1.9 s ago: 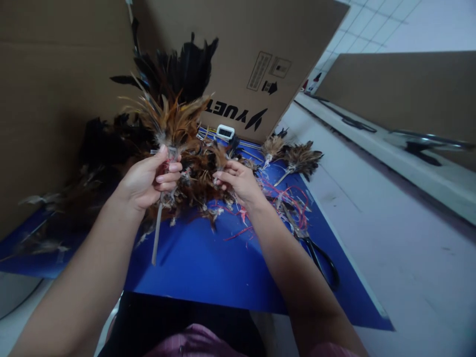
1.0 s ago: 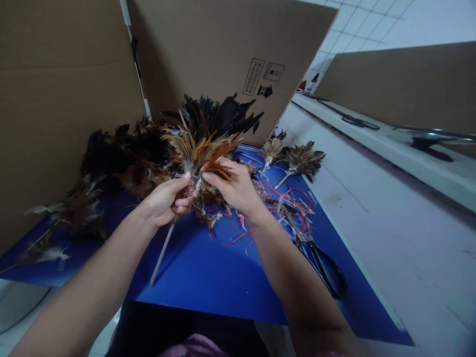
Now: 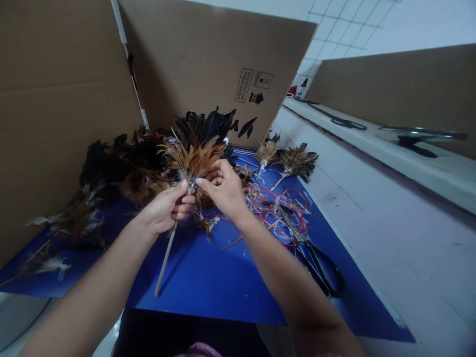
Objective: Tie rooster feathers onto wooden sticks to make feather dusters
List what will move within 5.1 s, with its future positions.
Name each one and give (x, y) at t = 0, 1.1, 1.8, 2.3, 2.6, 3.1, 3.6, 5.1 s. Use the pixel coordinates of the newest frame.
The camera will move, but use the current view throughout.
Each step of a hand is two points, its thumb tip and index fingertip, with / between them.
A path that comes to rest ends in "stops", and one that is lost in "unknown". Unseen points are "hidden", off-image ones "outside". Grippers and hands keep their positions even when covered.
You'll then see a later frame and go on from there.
feather duster on wooden stick: (190, 164) (145, 137) (170, 150) (187, 164) (193, 170) (193, 169) (193, 168) (204, 177)
brown feather tuft: hidden hidden (218, 235) (212, 242) (205, 198) hidden hidden (216, 184)
left hand: (189, 183)/(190, 195) (146, 156)/(155, 170) (169, 170)/(175, 183) (187, 181)/(183, 194) (196, 186)/(190, 200) (198, 189)/(196, 200) (197, 188)/(196, 200) (205, 191)/(202, 210)

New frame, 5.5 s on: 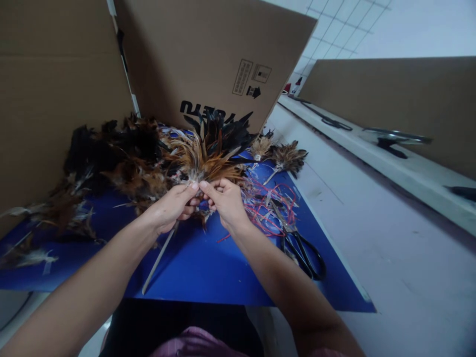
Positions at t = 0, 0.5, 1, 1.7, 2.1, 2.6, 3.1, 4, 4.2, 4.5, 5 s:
feather duster on wooden stick: (202, 167) (214, 167) (228, 168) (231, 167) (227, 168) (223, 173) (220, 171) (188, 147) (195, 151) (202, 159) (205, 160)
brown feather tuft: hidden hidden hidden hidden hidden hidden hidden (219, 199) (228, 189) (232, 180) (216, 177)
left hand: (205, 183)/(203, 198) (214, 187)/(204, 201) (221, 195)/(219, 204) (218, 181)/(224, 190) (219, 183)/(221, 198) (220, 187)/(217, 200) (215, 185)/(215, 197) (184, 160)/(183, 173) (191, 168)/(190, 179) (199, 174)/(200, 184) (205, 177)/(208, 189)
right hand: (199, 181)/(208, 189) (208, 182)/(206, 186) (221, 171)/(219, 177) (227, 173)/(218, 175) (220, 175)/(215, 175) (217, 177)/(209, 183) (219, 175)/(209, 183) (217, 200)/(218, 199) (224, 193)/(228, 189) (230, 185)/(235, 180) (212, 183)/(218, 171)

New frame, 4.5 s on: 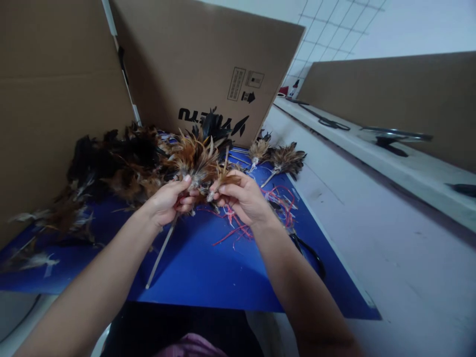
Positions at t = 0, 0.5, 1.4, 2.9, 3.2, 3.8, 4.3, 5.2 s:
feather duster on wooden stick: (195, 164) (198, 164) (198, 166) (139, 144) (184, 160) (209, 173) (214, 174) (216, 178)
brown feather tuft: (222, 183) (207, 180) (205, 178) hidden hidden hidden hidden hidden
brown feather tuft: hidden hidden hidden (158, 229) (215, 213) (218, 185) hidden hidden
left hand: (193, 178)/(194, 187) (198, 181)/(201, 193) (199, 182)/(198, 193) (142, 166)/(135, 178) (184, 176)/(178, 187) (214, 187)/(207, 201) (221, 189)/(209, 204) (225, 194)/(215, 207)
right hand: (219, 189)/(225, 183) (203, 187)/(209, 175) (201, 186)/(208, 172) (173, 237)/(166, 231) (212, 218)/(209, 219) (210, 188)/(212, 189) (214, 187)/(216, 190) (216, 189)/(220, 190)

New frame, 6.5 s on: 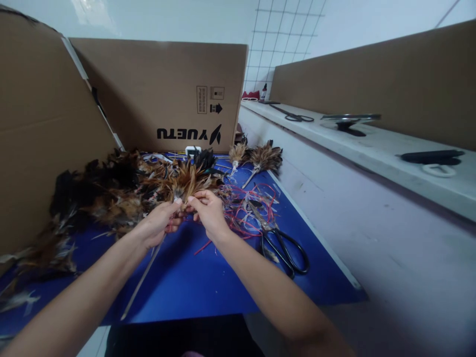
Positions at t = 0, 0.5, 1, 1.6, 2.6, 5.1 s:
feather duster on wooden stick: (184, 186) (174, 191) (182, 186) (186, 184) (185, 185) (200, 193)
left hand: (188, 199)/(186, 211) (178, 203)/(174, 216) (186, 199)/(179, 210) (190, 200)/(182, 204) (183, 203)/(178, 207) (205, 213)/(192, 223)
right hand: (189, 197)/(194, 197) (178, 206)/(187, 203) (180, 203)/(190, 204) (183, 200)/(183, 200) (181, 201)/(180, 204) (192, 198)/(191, 199)

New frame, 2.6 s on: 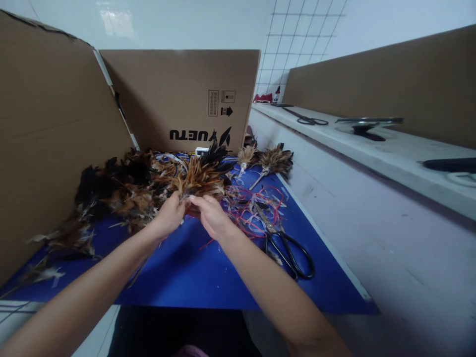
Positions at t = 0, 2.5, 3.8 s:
feather duster on wooden stick: (193, 182) (207, 191) (204, 194)
left hand: (191, 199)/(186, 203) (211, 210)/(198, 218) (199, 215)/(200, 220)
right hand: (189, 197)/(188, 200) (200, 195)/(199, 196) (196, 199)/(194, 202)

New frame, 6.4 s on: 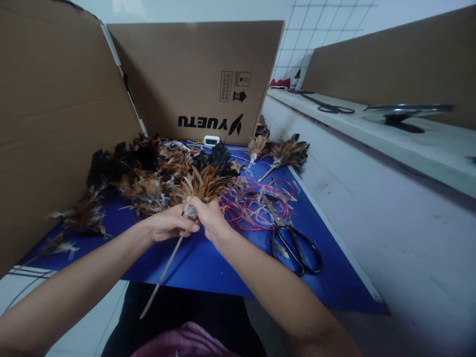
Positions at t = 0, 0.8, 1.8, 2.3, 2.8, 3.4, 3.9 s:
feather duster on wooden stick: (199, 190) (200, 188) (197, 189) (186, 191) (188, 186) (150, 174) (118, 164)
left hand: (200, 230)/(194, 222) (202, 219)/(194, 221) (196, 205)/(187, 217) (197, 220)/(182, 219) (196, 212)/(184, 213) (162, 187)/(152, 198) (133, 186)/(127, 198)
right hand: (189, 199)/(187, 201) (192, 195)/(188, 197) (187, 198)/(185, 205) (177, 204)/(175, 210) (178, 199)/(177, 204) (199, 211)/(196, 211) (202, 211)/(197, 212)

